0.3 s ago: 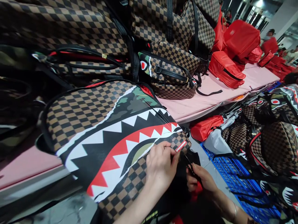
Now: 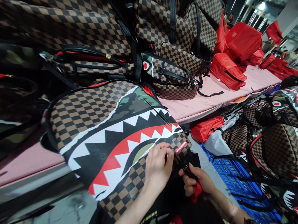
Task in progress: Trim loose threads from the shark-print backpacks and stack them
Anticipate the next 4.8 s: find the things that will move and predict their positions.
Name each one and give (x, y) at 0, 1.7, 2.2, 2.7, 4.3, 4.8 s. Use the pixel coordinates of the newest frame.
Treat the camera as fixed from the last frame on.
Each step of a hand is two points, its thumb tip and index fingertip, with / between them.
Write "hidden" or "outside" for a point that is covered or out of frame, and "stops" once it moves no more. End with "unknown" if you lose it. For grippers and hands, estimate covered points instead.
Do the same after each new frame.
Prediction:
black thread snips: (185, 167) (192, 139) (190, 140) (184, 143) (189, 135) (189, 135)
right hand: (190, 163)/(180, 176) (196, 140)/(195, 135) (193, 140)/(191, 138) (188, 144)/(185, 142) (190, 135)/(189, 135) (191, 136)/(189, 136)

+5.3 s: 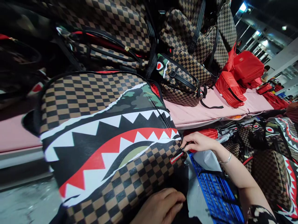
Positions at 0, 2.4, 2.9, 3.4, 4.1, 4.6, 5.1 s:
checkered shark-print backpack: (112, 144) (121, 142) (155, 134) (146, 138) (128, 147) (130, 145) (132, 144)
black thread snips: (182, 150) hidden hidden hidden (110, 187) (97, 203) (103, 198)
left hand: (181, 206)/(188, 207) (51, 185)/(17, 175) (66, 173)/(91, 158) (24, 174)/(77, 159) outside/(33, 223) outside/(32, 218) outside/(43, 215)

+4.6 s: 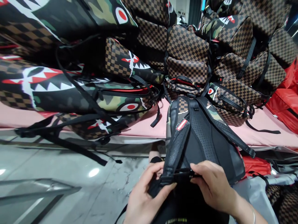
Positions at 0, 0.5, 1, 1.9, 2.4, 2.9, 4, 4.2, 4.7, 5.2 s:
black thread snips: (190, 173) (192, 172) (186, 173) (166, 137) (173, 138) (172, 149) (171, 153) (169, 154) (171, 160) (170, 162)
left hand: (172, 180)/(168, 167) (176, 178)/(172, 167) (179, 181)/(174, 169) (168, 163)/(158, 152) (157, 160)/(158, 154) (160, 159)/(162, 155) (162, 161)/(162, 158) (161, 160)/(162, 158) (161, 165)/(160, 158) (167, 164)/(163, 156)
right hand: (195, 179)/(189, 170) (197, 176)/(191, 171) (191, 177)/(185, 171) (169, 138)/(169, 133) (175, 140)/(174, 139) (176, 151)/(174, 150) (175, 157)/(174, 153) (174, 156)/(173, 154) (166, 165)/(163, 160) (175, 158)/(172, 162)

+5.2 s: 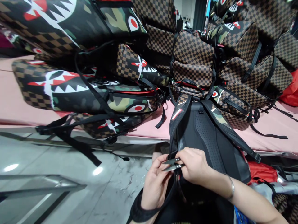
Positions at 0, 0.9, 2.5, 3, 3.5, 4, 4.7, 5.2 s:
checkered shark-print backpack: (207, 146) (208, 147) (208, 147) (210, 150) (200, 149) (206, 150) (207, 147) (208, 146)
black thread snips: (176, 164) (185, 165) (177, 173) (165, 175) (161, 180) (192, 157) (185, 168) (185, 169)
left hand: (173, 165)/(169, 157) (169, 164)/(168, 154) (170, 171)/(167, 161) unknown
right hand: (181, 159)/(178, 164) (184, 172)/(186, 173) (176, 174)/(176, 176) (161, 182)/(157, 173) (165, 182)/(159, 180) (180, 163)/(183, 169) (183, 173)/(183, 173) (185, 175)/(185, 174)

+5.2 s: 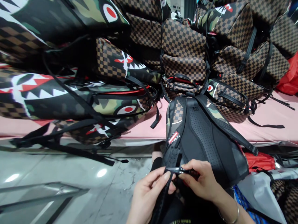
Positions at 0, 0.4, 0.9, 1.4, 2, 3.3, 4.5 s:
black thread snips: (181, 170) (187, 171) (192, 154) (187, 168) (201, 160) (186, 126) (188, 130)
left hand: (171, 174)/(173, 171) (172, 173)/(173, 179) (178, 179)/(177, 171) (172, 175)/(170, 166) (130, 167)/(144, 187) (171, 143)/(171, 133) (178, 140)/(176, 131)
right hand: (180, 177)/(181, 176) (188, 174)/(188, 171) (185, 158)/(187, 161) (189, 177)/(187, 170) (200, 163)/(199, 161) (187, 127)/(188, 126) (188, 133)/(189, 132)

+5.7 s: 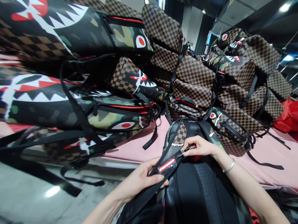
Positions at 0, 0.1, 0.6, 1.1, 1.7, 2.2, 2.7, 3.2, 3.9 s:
checkered shark-print backpack: (198, 177) (197, 177) (199, 179) (199, 181) (200, 181) (198, 179) (197, 181) (200, 183) (205, 188)
black thread snips: (183, 152) (184, 151) (183, 154) (176, 161) (183, 148) (184, 151) (178, 157) (178, 167) (195, 183)
left hand: (165, 178)/(171, 163) (165, 177)/(171, 162) (167, 179)/(171, 167) (173, 179)/(178, 162) (171, 177)/(174, 163) (165, 160)/(169, 162) (168, 162)/(170, 166) (160, 155)/(176, 164) (171, 160)/(188, 162)
right hand: (185, 157)/(184, 153) (185, 156)/(185, 152) (183, 159)/(182, 155) (177, 167)/(177, 163) (181, 155)/(180, 150) (185, 153)/(183, 149) (180, 161)/(178, 157) (181, 167)/(178, 166) (196, 191)/(194, 183)

